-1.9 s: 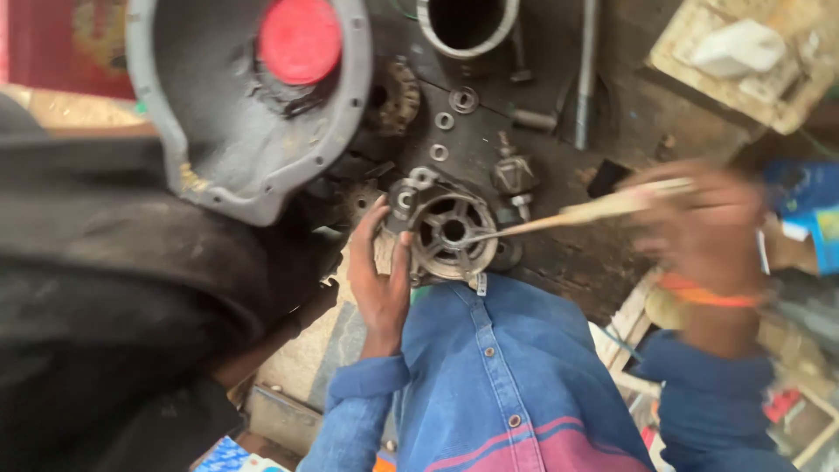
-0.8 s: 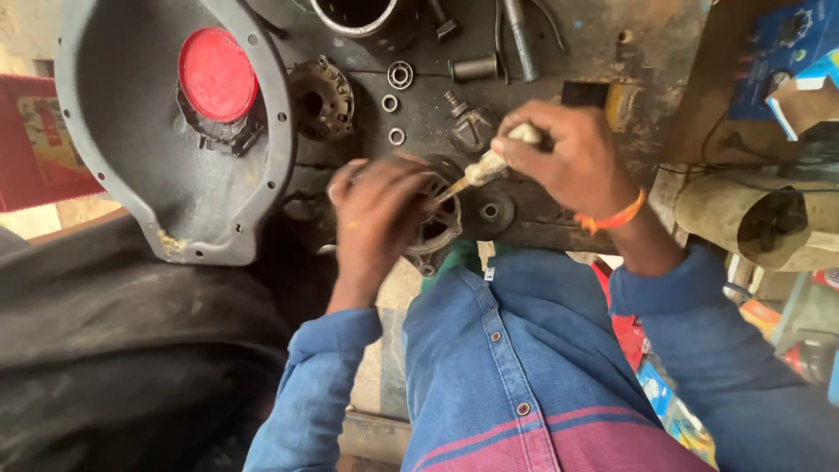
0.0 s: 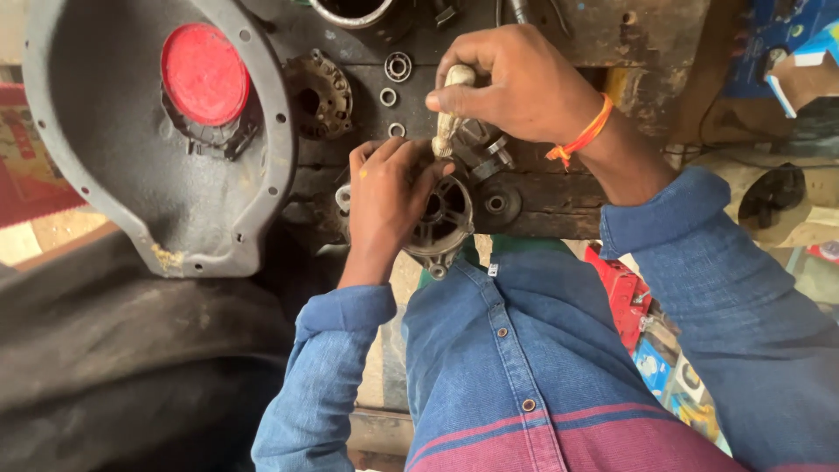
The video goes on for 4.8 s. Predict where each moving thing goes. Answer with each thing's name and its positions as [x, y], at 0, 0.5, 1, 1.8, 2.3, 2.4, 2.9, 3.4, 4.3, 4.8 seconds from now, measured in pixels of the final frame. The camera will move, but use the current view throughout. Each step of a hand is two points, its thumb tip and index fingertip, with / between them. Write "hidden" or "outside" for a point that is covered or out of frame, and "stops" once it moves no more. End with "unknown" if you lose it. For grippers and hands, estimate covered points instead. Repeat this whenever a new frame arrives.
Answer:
screwdriver with a cream handle: [444, 142] [454, 137] [437, 134] [441, 140] [437, 137] [433, 136] [458, 146] [450, 147] [470, 124] [470, 127]
metal pliers with dark handles: outside outside outside outside [577, 68] [577, 68] [591, 95] [592, 79] [508, 14] [570, 19]
round spoked metal alternator housing: [430, 212] [448, 213] [445, 195] stops
left hand: [452, 168]/[434, 149] [462, 182]/[448, 161] [450, 162]/[432, 149] [441, 168]/[435, 146] [441, 163]/[430, 144] [438, 164]/[428, 151] [454, 170]/[443, 146] [449, 163]/[442, 145] [480, 153]/[465, 110] [484, 137]/[476, 112]
right hand: [435, 101]/[449, 92] [443, 91]/[447, 84] [558, 37]/[570, 29] [566, 23]/[579, 2] [565, 128]/[617, 83] [553, 135]/[606, 85] [606, 129]/[586, 110] [615, 127]/[585, 99] [481, 90]/[491, 47] [535, 90]/[554, 18]

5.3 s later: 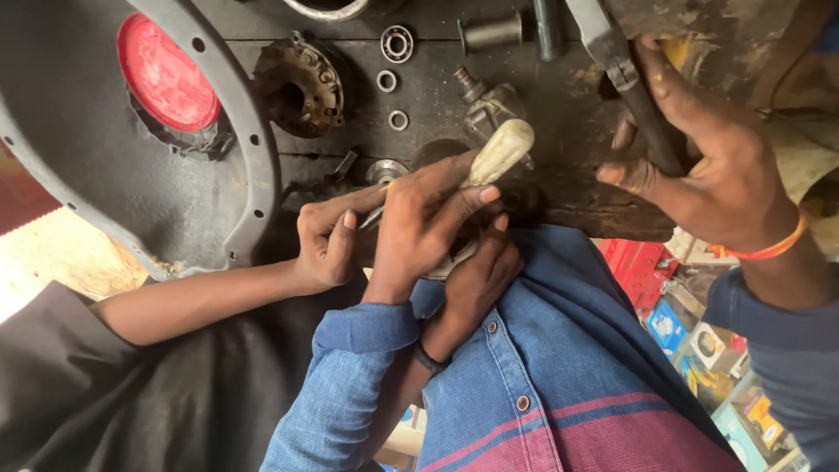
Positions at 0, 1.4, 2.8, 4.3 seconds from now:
screwdriver with a cream handle: [480, 170] [472, 183] [437, 174] [453, 186]
metal pliers with dark handles: [627, 79] hidden hidden [574, 104]
left hand: [492, 192]/[489, 153] [471, 204]/[459, 170] [448, 188]/[448, 162] [459, 220]/[451, 171]
right hand: [603, 175]/[640, 45] [625, 206]/[611, 139] [597, 184]/[569, 86] [619, 173]/[614, 78]

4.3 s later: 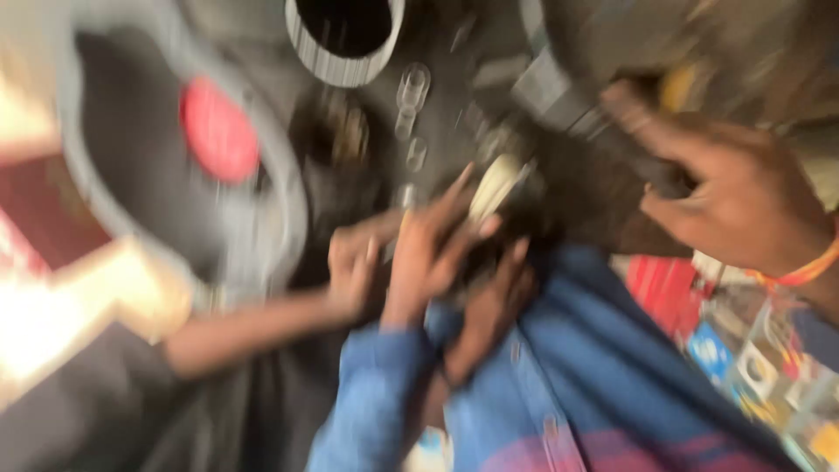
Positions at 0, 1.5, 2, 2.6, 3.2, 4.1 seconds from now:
screwdriver with a cream handle: [485, 205] [486, 208] [487, 197] [475, 204] [489, 200] [465, 196]
metal pliers with dark handles: [596, 121] [624, 126] [624, 125] [624, 125] [607, 132] [639, 130]
left hand: [491, 236]/[482, 191] [494, 226]/[490, 193] [484, 223]/[482, 188] [483, 219]/[482, 188] [493, 218]/[490, 184] [476, 212]/[471, 184]
right hand: [649, 183]/[634, 94] [653, 183]/[646, 77] [634, 226]/[616, 136] [638, 196]/[636, 90] [632, 205]/[620, 95] [650, 202]/[657, 104]

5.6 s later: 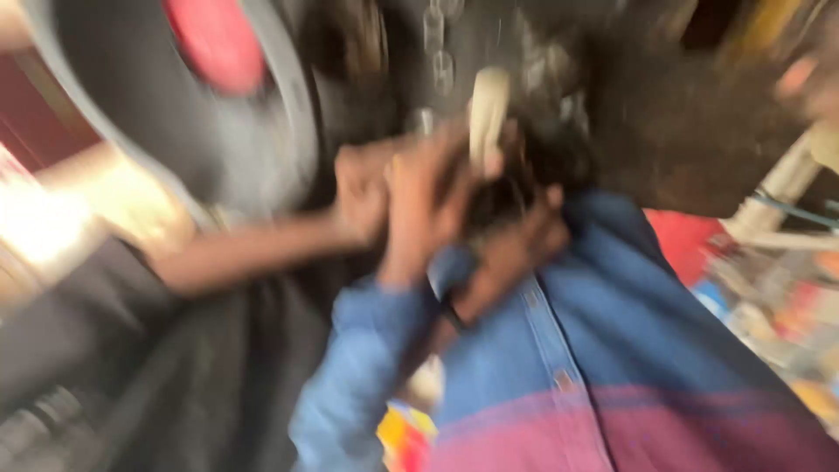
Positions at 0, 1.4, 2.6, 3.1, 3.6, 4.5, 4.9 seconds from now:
screwdriver with a cream handle: [485, 138] [482, 152] [537, 163] [532, 159] [532, 159] [542, 152] [534, 150]
metal pliers with dark handles: hidden [557, 112] [653, 102] [665, 100] [669, 99] [717, 75] [712, 75]
left hand: [492, 165]/[490, 132] [488, 169]/[487, 137] [538, 189]/[538, 154] [530, 182]/[530, 137] [529, 181]/[525, 139] [534, 180]/[531, 139] [534, 173]/[533, 126]
right hand: [679, 186]/[645, 80] [677, 137]/[609, 30] [676, 182]/[668, 69] [685, 186]/[690, 72] [682, 184]/[690, 67] [698, 173]/[753, 57] [521, 185]/[535, 83]

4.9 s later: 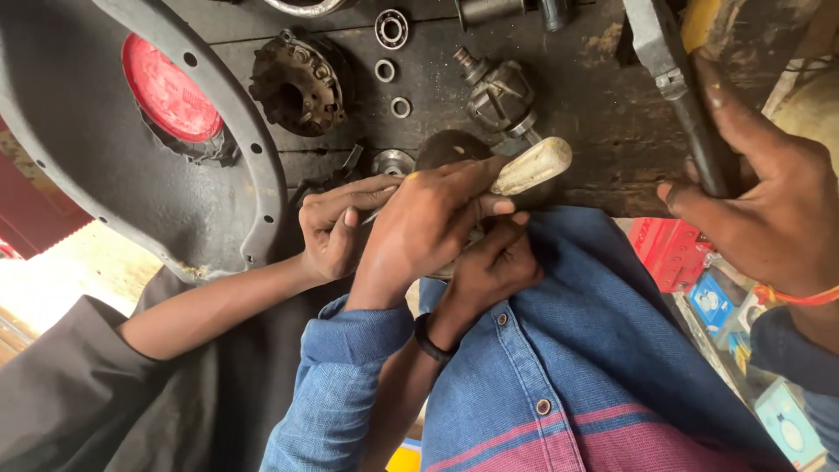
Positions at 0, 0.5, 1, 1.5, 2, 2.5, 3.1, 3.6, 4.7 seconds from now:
screwdriver with a cream handle: [509, 180] [493, 172] [480, 179] [463, 171] [469, 177] [498, 196] [517, 203] [506, 199] [363, 232]
metal pliers with dark handles: [679, 94] [684, 97] [688, 98] [684, 98] [659, 92] [635, 86] [666, 105] hidden [639, 143]
left hand: [510, 203]/[507, 156] [489, 196]/[488, 157] [484, 203]/[478, 160] [476, 190]/[473, 156] [479, 197]/[473, 157] [487, 225]/[485, 179] [517, 230]/[509, 185] [489, 223]/[488, 178] [384, 236]/[368, 219]
right hand: [504, 211]/[507, 112] [514, 226]/[520, 157] [682, 198]/[712, 99] [684, 192]/[712, 71] [427, 251]/[412, 173] [706, 185]/[707, 59] [405, 267]/[375, 202] [663, 237]/[648, 158] [655, 223]/[647, 116]

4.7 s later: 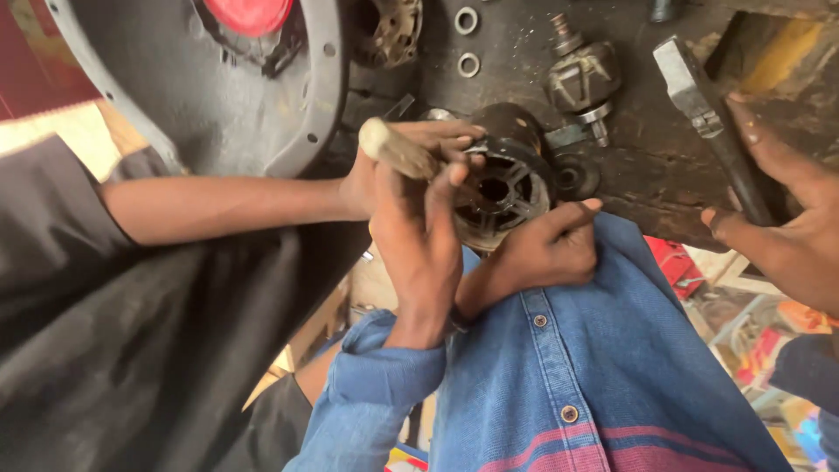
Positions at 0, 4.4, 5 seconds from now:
screwdriver with a cream handle: [422, 165] [489, 168] [488, 182]
metal pliers with dark handles: [712, 131] [709, 80] [600, 110]
left hand: [445, 173]/[429, 152] [503, 182]/[489, 150] [500, 197]/[491, 165]
right hand: [705, 213]/[729, 104] [771, 177]/[757, 93] [504, 222]/[482, 154]

